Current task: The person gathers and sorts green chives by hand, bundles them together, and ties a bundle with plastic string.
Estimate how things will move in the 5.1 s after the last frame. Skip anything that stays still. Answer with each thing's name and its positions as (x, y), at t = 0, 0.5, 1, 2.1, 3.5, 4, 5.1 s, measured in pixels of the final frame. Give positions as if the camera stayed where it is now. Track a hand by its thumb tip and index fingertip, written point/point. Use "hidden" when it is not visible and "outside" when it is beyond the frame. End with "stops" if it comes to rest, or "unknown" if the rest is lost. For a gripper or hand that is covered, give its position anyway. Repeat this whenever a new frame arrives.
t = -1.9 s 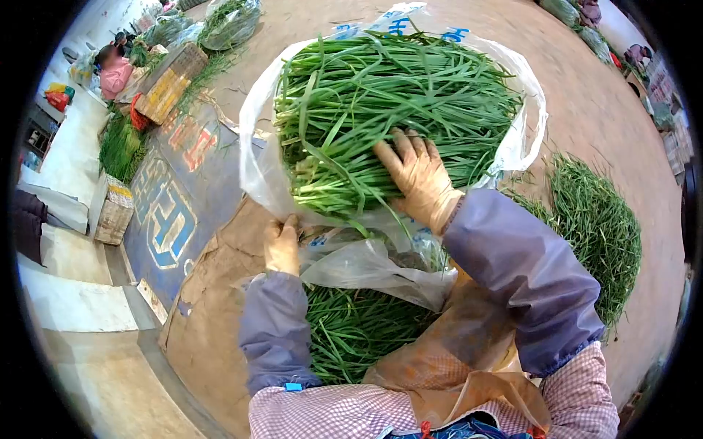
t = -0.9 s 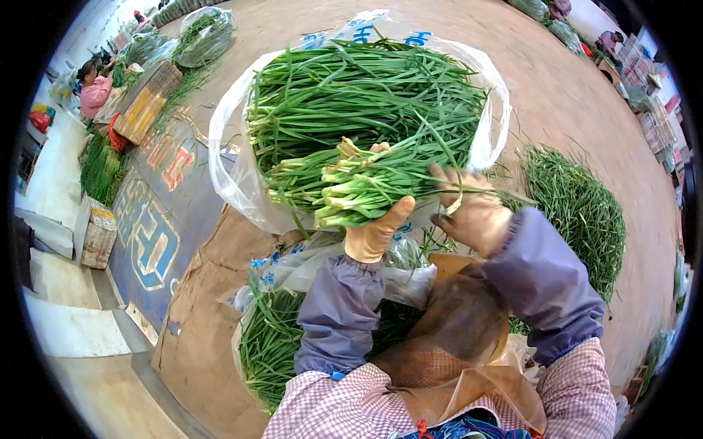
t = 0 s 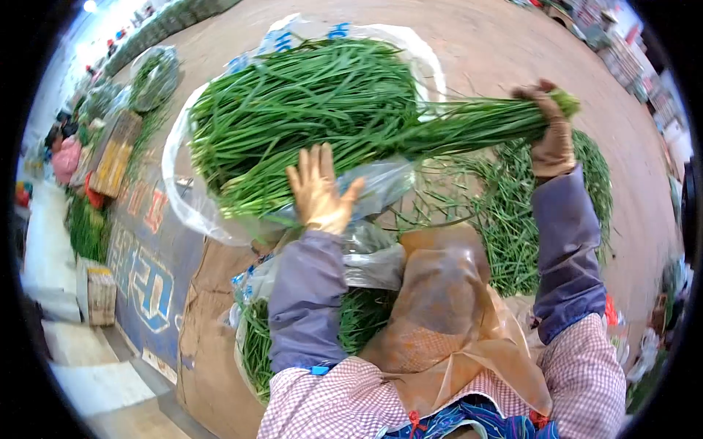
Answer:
handful of green chives: (478, 123) (610, 195) (558, 324) (479, 290) (500, 299) (487, 307) (493, 317)
left hand: (366, 182)/(329, 142) (533, 204)/(504, 117) (571, 324)/(550, 316) (508, 269)/(494, 278) (468, 354)/(466, 328) (465, 355)/(470, 310) (466, 353)/(482, 304)
right hand: (537, 100)/(541, 86) (653, 200)/(655, 189) (598, 271)/(592, 246) (499, 253)/(481, 254) (535, 274)/(545, 257) (568, 241)/(573, 230) (539, 278)/(537, 242)

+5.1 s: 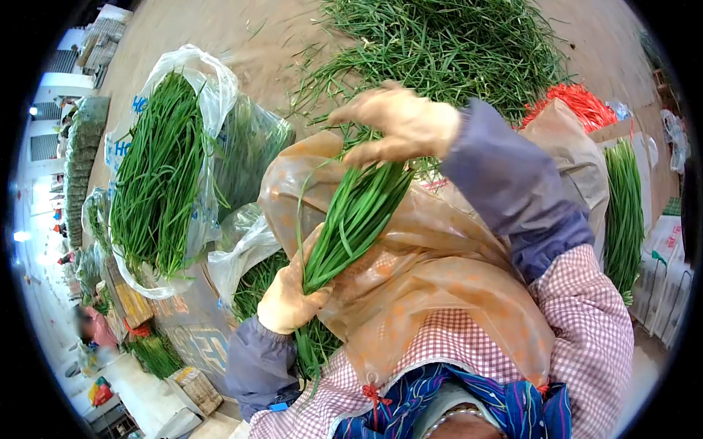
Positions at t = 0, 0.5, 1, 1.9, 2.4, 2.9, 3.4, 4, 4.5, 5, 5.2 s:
handful of green chives: (346, 230) (335, 219) (326, 214) (313, 217) (315, 215) (334, 214) (435, 121) (445, 154) (427, 178) (420, 185) (416, 188)
left hand: (329, 285)/(317, 227) (319, 295)/(322, 256) (316, 295)/(329, 267) (311, 293)/(327, 285) (319, 293)/(331, 265) (349, 287)/(340, 251) (414, 224)/(403, 149) (470, 134)/(481, 112) (455, 158)/(451, 132) (445, 170)/(436, 137) (441, 170)/(433, 143)
right hand: (352, 160)/(340, 117) (402, 74)/(394, 80) (410, 74)/(393, 83) (359, 141)/(339, 150) (367, 257)/(357, 231) (433, 141)/(430, 92) (418, 145)/(401, 117) (441, 192)/(402, 174) (493, 148)/(507, 109) (450, 133)/(458, 109) (457, 109)/(455, 103)

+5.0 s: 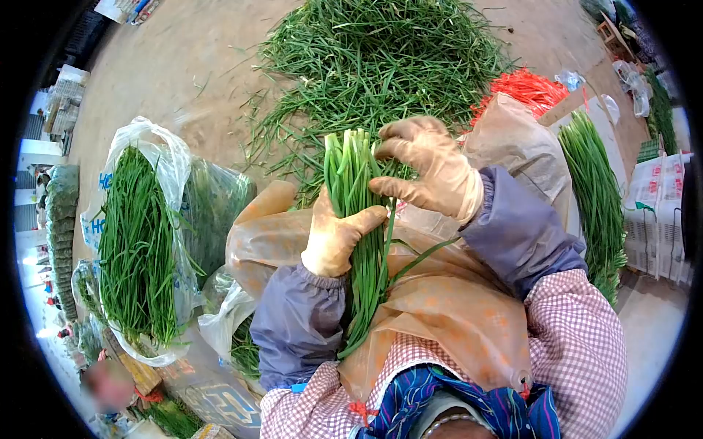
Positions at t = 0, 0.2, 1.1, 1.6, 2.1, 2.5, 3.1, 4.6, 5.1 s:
handful of green chives: (362, 230) (359, 234) (369, 232) (370, 231) (379, 241) (420, 170) (435, 144) (423, 178) (435, 183)
left hand: (383, 212)/(370, 179) (379, 213)/(368, 186) (365, 222)/(396, 195) (372, 223)/(391, 191) (388, 218)/(406, 195) (397, 252)/(404, 223) (308, 148)/(308, 125) (316, 89)/(339, 102) (228, 85)/(228, 75)
right hand: (381, 175)/(385, 148) (384, 147)/(383, 141) (387, 170)/(389, 179) (392, 159)/(382, 168) (361, 158)/(329, 140) (454, 30)/(432, 17) (500, 30)/(478, 3) (404, 94)/(383, 78) (415, 97)/(391, 68)

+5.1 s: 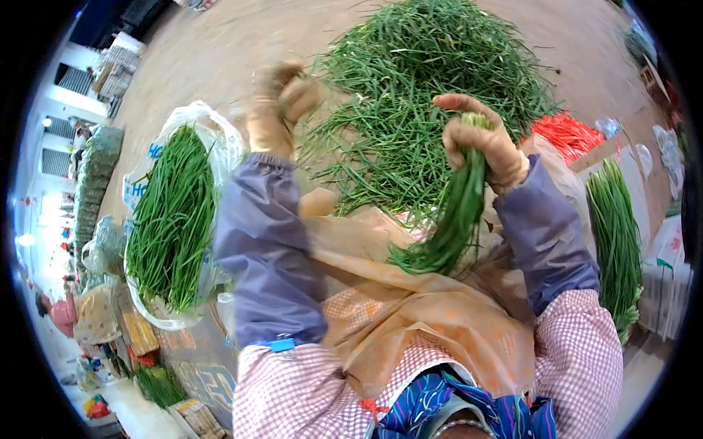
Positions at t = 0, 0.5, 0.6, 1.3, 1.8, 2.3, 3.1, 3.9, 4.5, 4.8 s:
handful of green chives: (459, 209) (461, 192) (470, 194) (667, 237) (627, 222) hidden hidden hidden hidden hidden
red plastic string: hidden (575, 242) (575, 242) (575, 242) (575, 242) (575, 242) (575, 242) (575, 242) (564, 247) (609, 232)
left hand: (295, 94)/(295, 85) (476, 196)/(438, 134) (476, 185)/(446, 133) (645, 254)/(630, 212) (604, 231)/(596, 221) (605, 231)/(598, 219) (604, 185)/(605, 178) (604, 169)/(598, 164) (609, 189)/(607, 184) (612, 224)/(614, 220)
right hand: (452, 132)/(436, 103) (451, 116)/(459, 93) (472, 131)/(486, 90) (650, 264)/(656, 242) (617, 237)/(634, 213) (622, 223)/(634, 208) (624, 215)/(636, 200) (623, 213)/(635, 200) (584, 252)/(584, 246) (619, 235)/(620, 232)

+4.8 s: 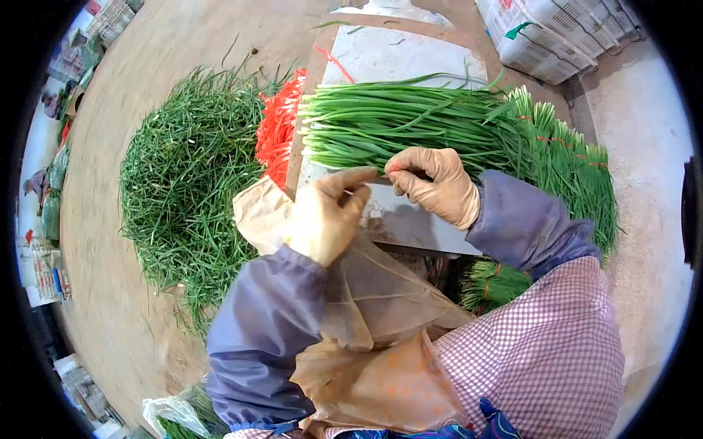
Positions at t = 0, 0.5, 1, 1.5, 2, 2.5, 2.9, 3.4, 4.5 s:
large bundle of green chives: (406, 126) (406, 126) (406, 126) (406, 126) (406, 126) (406, 126) (406, 126) (406, 126) (388, 189)
red plastic string: (392, 170) (386, 180) (408, 189) (422, 159) (423, 162) (375, 63) (369, 72) (347, 119) (353, 160)
left hand: (365, 191)/(368, 174) (381, 193)/(380, 184) (393, 190)/(395, 175) (413, 160)/(412, 153) (412, 167)/(414, 159) (409, 198)/(407, 188) (365, 205)/(369, 198) (362, 215)/(359, 207) (352, 174)/(344, 178)
right hand: (392, 183)/(389, 176) (422, 69)/(410, 66) (419, 122)/(414, 114) (359, 127)/(355, 122) (314, 56)/(325, 54) (385, 68)/(389, 64) (373, 81)/(369, 79) (354, 129)/(351, 123) (362, 165)/(354, 156)

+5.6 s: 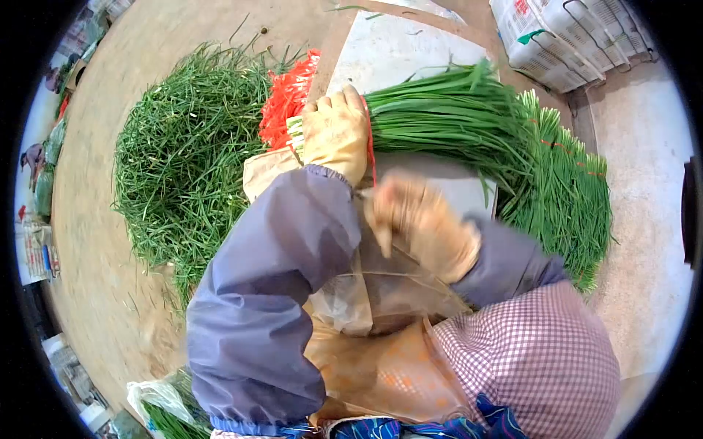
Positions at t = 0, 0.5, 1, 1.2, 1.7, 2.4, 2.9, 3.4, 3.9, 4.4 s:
large bundle of green chives: (417, 121) (409, 124) (416, 59) (393, 52) (425, 145) (412, 110) (394, 147) (249, 97) (176, 422) (221, 405)
red plastic string: (370, 143) (373, 132) hidden hidden hidden hidden hidden hidden (167, 410) (228, 386)
left hand: (354, 128)/(346, 95) (371, 161)/(357, 94) (389, 168)/(336, 61) (380, 182)/(272, 44) (403, 182)/(330, 72) (415, 135)/(361, 56) (355, 141)/(290, 81) (220, 312)/(169, 255) (174, 426)/(142, 388) (215, 375)/(196, 355)
right hand: (382, 202)/(383, 209) (371, 201)/(375, 204) (416, 115)/(412, 118) (371, 146)/(367, 147) (366, 177)/(364, 183) (374, 177)/(371, 159) (388, 189)/(389, 136) (262, 125)/(233, 77) (175, 419)/(126, 392) (172, 420)/(142, 401)

